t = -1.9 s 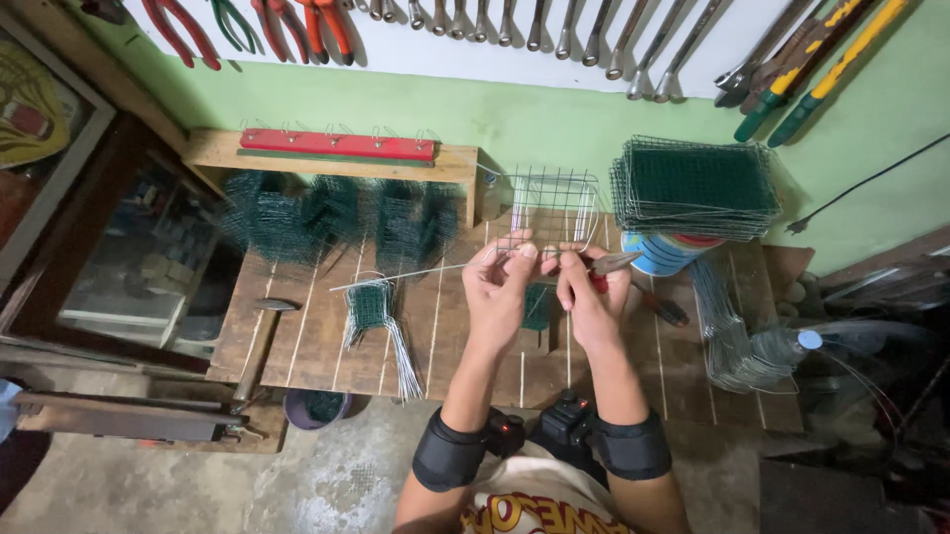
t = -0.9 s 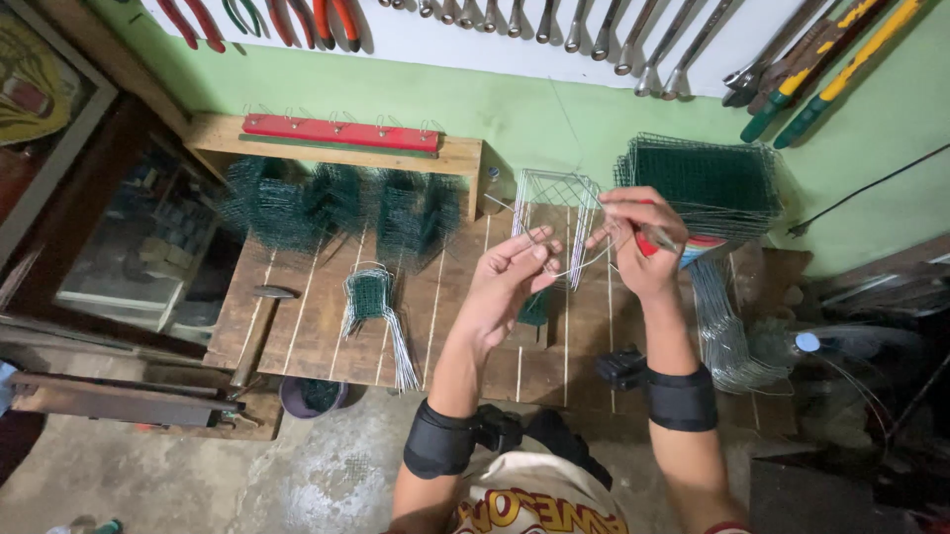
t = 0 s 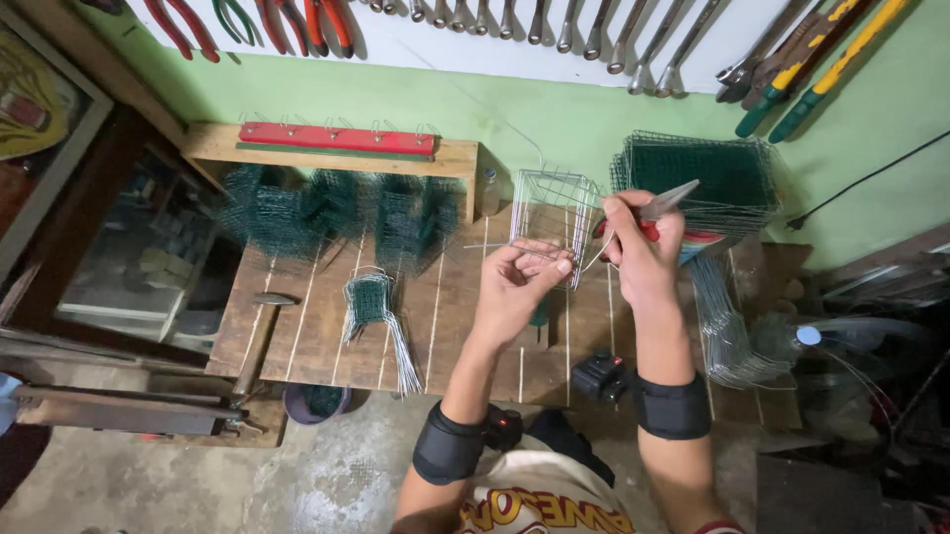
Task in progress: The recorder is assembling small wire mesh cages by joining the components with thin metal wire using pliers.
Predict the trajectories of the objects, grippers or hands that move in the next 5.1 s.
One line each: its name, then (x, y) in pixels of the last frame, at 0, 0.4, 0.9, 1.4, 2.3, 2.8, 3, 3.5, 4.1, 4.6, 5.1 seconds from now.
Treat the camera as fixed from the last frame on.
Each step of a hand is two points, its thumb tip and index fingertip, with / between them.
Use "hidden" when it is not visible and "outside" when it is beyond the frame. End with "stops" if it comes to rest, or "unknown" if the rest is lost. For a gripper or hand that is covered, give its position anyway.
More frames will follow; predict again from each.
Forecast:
red-handled long-nose pliers: (644, 214) (636, 225) (598, 283) (592, 285) (589, 283) (610, 272) (602, 267) (601, 260) (607, 266) (567, 268) (561, 267)
long bent silver wire: (568, 185) (530, 173) (529, 177) (535, 184) (547, 180) (538, 173) (533, 177) (538, 180) (538, 187) (509, 183) (510, 185)
small wire mesh panel: (552, 212) (542, 200) (544, 202) (546, 206) (554, 205) (551, 200) (549, 202) (550, 203) (551, 210) (516, 211) (521, 213)
left hand: (561, 266)/(556, 249) (536, 249)/(533, 224) (542, 253)/(538, 229) (547, 257)/(540, 234) (547, 251)/(536, 241) (550, 253)/(539, 242) (546, 253)/(534, 241) (551, 253)/(545, 242) (553, 258)/(540, 249) (538, 247)/(524, 246) (542, 253)/(527, 251)
right hand: (612, 203)/(607, 206) (597, 212)/(596, 197) (570, 256)/(572, 247) (573, 256)/(574, 248) (570, 255)/(570, 249) (566, 253)/(598, 234) (566, 254)/(572, 242) (570, 250)/(566, 251) (572, 259)/(570, 249) (572, 272)/(555, 274) (564, 265)/(545, 283)

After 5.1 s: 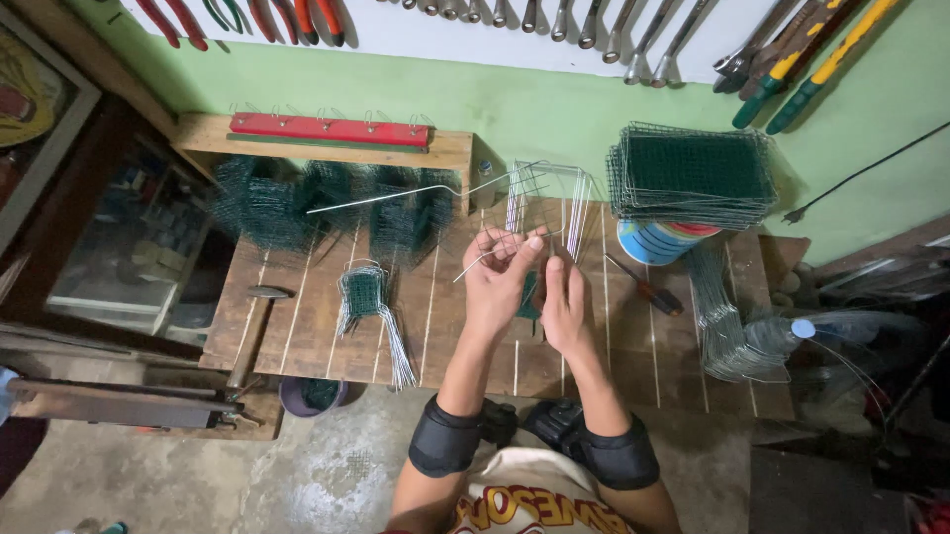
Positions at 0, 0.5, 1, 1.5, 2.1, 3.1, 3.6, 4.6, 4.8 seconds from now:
red-handled long-nose pliers: (554, 260) (554, 258) (560, 258) (561, 256) (554, 265) (574, 225) (571, 230) (559, 256) (578, 244)
long bent silver wire: (502, 177) (501, 179) (501, 183) (502, 186) (505, 199) (509, 172) (510, 177) (505, 182) (522, 174)
small wire mesh panel: (512, 205) (513, 206) (519, 207) (526, 208) (533, 216) (523, 204) (527, 203) (527, 206) (534, 203)
right hand: (556, 258)/(538, 276) (557, 257)/(541, 282) (561, 259)/(544, 280) (562, 259)/(545, 268) (564, 260)/(549, 290) (548, 242)/(566, 218) (560, 244)/(564, 218) (558, 254)/(544, 250) (560, 249)/(579, 231)

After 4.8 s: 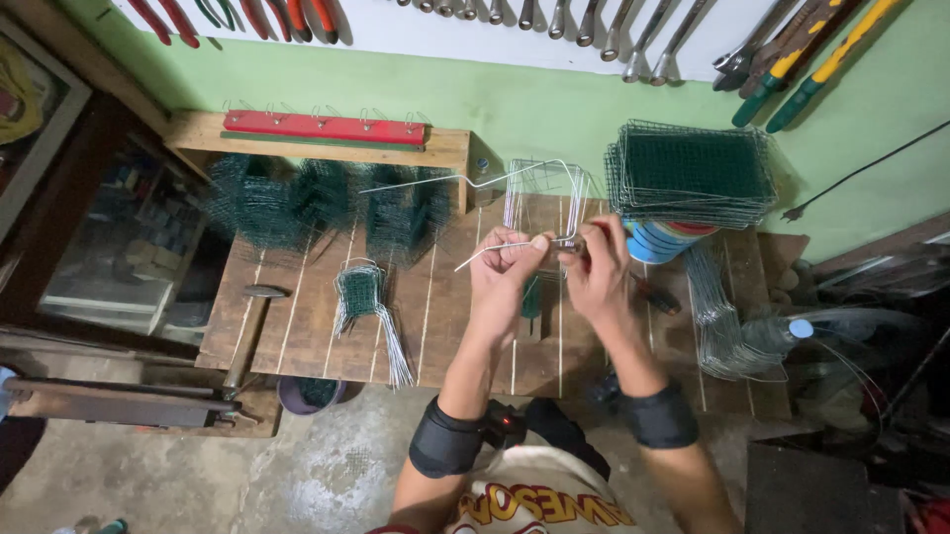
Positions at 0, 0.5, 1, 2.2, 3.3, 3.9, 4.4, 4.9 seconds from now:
red-handled long-nose pliers: (579, 242) (590, 227) (589, 240) (647, 239) (696, 263) (691, 258) (666, 253) (671, 246)
long bent silver wire: (522, 171) (536, 177) (534, 172) (630, 234) (671, 198) (675, 200) (664, 176) (671, 172)
small wire mesh panel: (534, 200) (539, 206) (544, 202) (585, 207) (695, 216) (695, 214) (699, 187) (711, 190)
left hand: (537, 243)/(528, 243) (537, 246)/(533, 241) (542, 244)/(532, 239) (575, 202)/(557, 178) (662, 249)/(672, 225) (674, 253)/(688, 228) (652, 226)/(654, 201) (664, 233)/(664, 203)
right hand: (561, 247)/(580, 229) (560, 253)/(584, 223) (558, 253)/(585, 243) (623, 231)/(616, 241) (667, 255)/(664, 252) (663, 251)/(673, 253) (669, 256)/(651, 256) (667, 249)/(652, 236)

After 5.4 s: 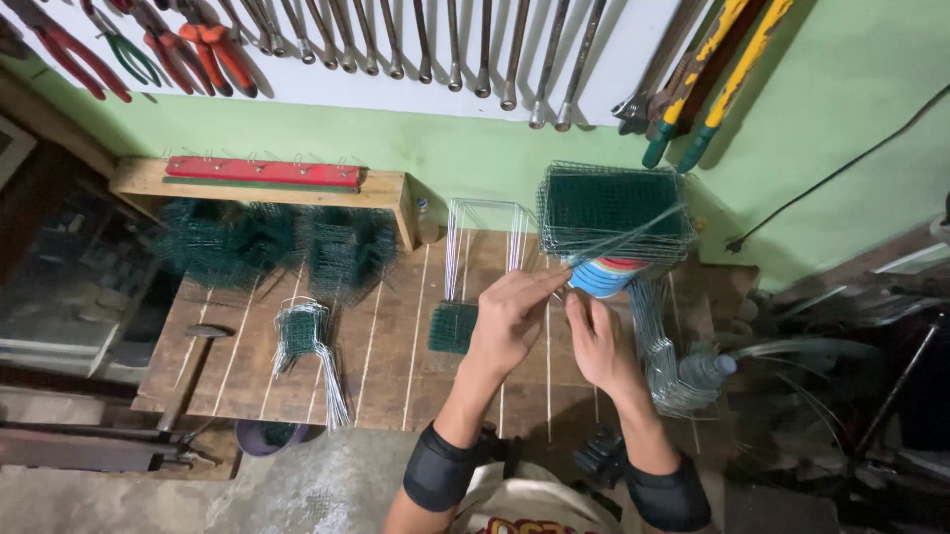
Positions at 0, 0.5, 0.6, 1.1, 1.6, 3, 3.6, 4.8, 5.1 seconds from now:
red-handled long-nose pliers: (572, 297) (580, 290) (579, 288) (571, 290) (580, 308) (625, 300) (557, 262) (514, 297) (514, 302)
long bent silver wire: (572, 260) (545, 235) (547, 237) (549, 245) (560, 251) (521, 223) (438, 207) (423, 208) (422, 214)
small wire mesh panel: (594, 263) (581, 249) (582, 250) (584, 259) (598, 263) (553, 236) (461, 225) (429, 231) (429, 233)
left hand: (540, 305)/(566, 270) (547, 292)/(552, 259) (550, 295)/(556, 262) (548, 297)/(556, 266) (561, 297)/(566, 273) (514, 276)/(513, 247) (478, 265)/(479, 234) (444, 276)/(438, 239) (448, 279)/(438, 242)
right hand: (572, 298)/(569, 305) (564, 294)/(572, 276) (563, 295)/(571, 272) (561, 301)/(564, 276) (572, 310)/(570, 302) (615, 280)/(610, 259) (538, 246)/(533, 256) (503, 279)/(492, 285) (506, 281)/(495, 287)

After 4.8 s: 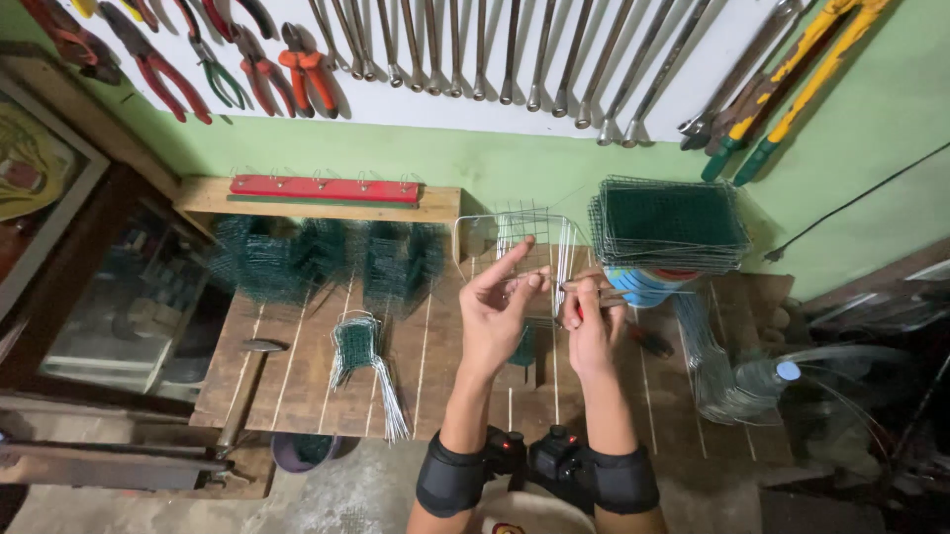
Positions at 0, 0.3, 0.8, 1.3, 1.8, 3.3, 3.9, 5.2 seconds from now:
long bent silver wire: (509, 215) (508, 221) (510, 224) (505, 223) (500, 225) (502, 232) (512, 251) (509, 259)
small wire mesh panel: (520, 237) (518, 239) (516, 246) (513, 244) (508, 247) (514, 250) (523, 251) (501, 256)
left hand: (535, 281)/(527, 245) (538, 283)/(527, 248) (537, 286)/(526, 255) (532, 287)/(521, 253) (528, 289)/(518, 257) (538, 291)/(525, 260) (466, 264)/(489, 263) (452, 272)/(470, 289)
right hand: (586, 283)/(573, 290) (590, 285)/(576, 292) (591, 287)/(580, 292) (588, 288)/(574, 299) (579, 294)/(567, 302) (587, 287)/(583, 288) (604, 281)/(593, 291) (581, 285)/(574, 300)

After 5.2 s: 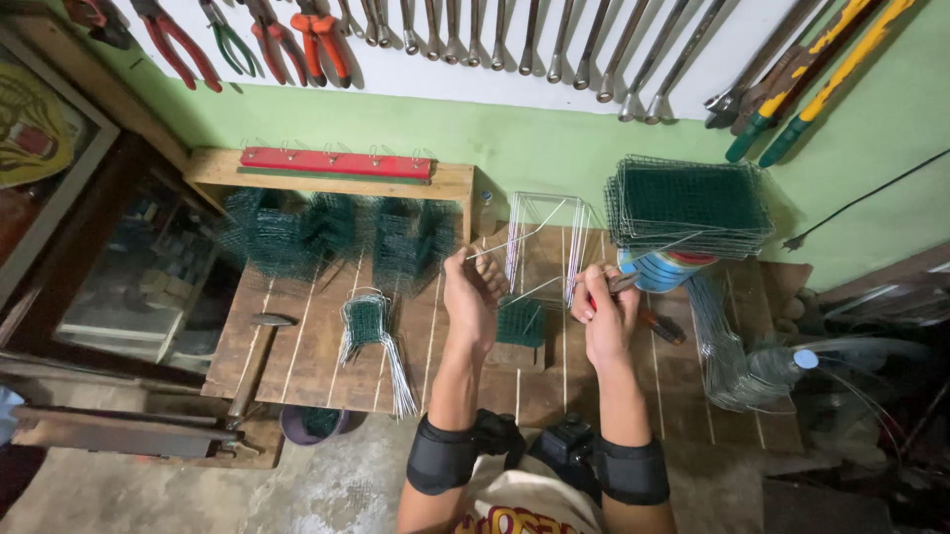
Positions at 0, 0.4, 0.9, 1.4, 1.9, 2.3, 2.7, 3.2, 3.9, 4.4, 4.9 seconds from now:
red-handled long-nose pliers: (613, 285) (624, 284) (625, 286) (616, 289) (607, 291) (606, 289) (595, 290) (593, 291) (591, 294) (592, 295) (602, 298)
long bent silver wire: (520, 237) (525, 224) (534, 204) (528, 203) (526, 203) (529, 198) (516, 198) (513, 200) (526, 202) (530, 203) (538, 212)
small wire mesh panel: (512, 234) (533, 233) (540, 231) (531, 226) (529, 226) (526, 227) (515, 224) (513, 224) (527, 226) (534, 229) (553, 233)
left hand: (461, 248)/(478, 267) (473, 241)/(492, 243) (538, 273)/(533, 239) (528, 268)/(520, 236) (530, 269)/(511, 232) (533, 266)/(528, 257) (533, 266)/(520, 233) (528, 265)/(519, 235) (545, 270)/(533, 238) (550, 272)/(539, 242) (564, 277)/(558, 250)
right hand: (593, 266)/(585, 282) (614, 261)/(600, 272) (618, 265)/(603, 273) (599, 267)/(592, 287) (590, 271)/(585, 285) (588, 271)/(579, 281) (574, 275)/(564, 280) (570, 278)/(561, 282) (560, 278)/(560, 271) (562, 279)/(564, 271) (577, 279)/(576, 276)

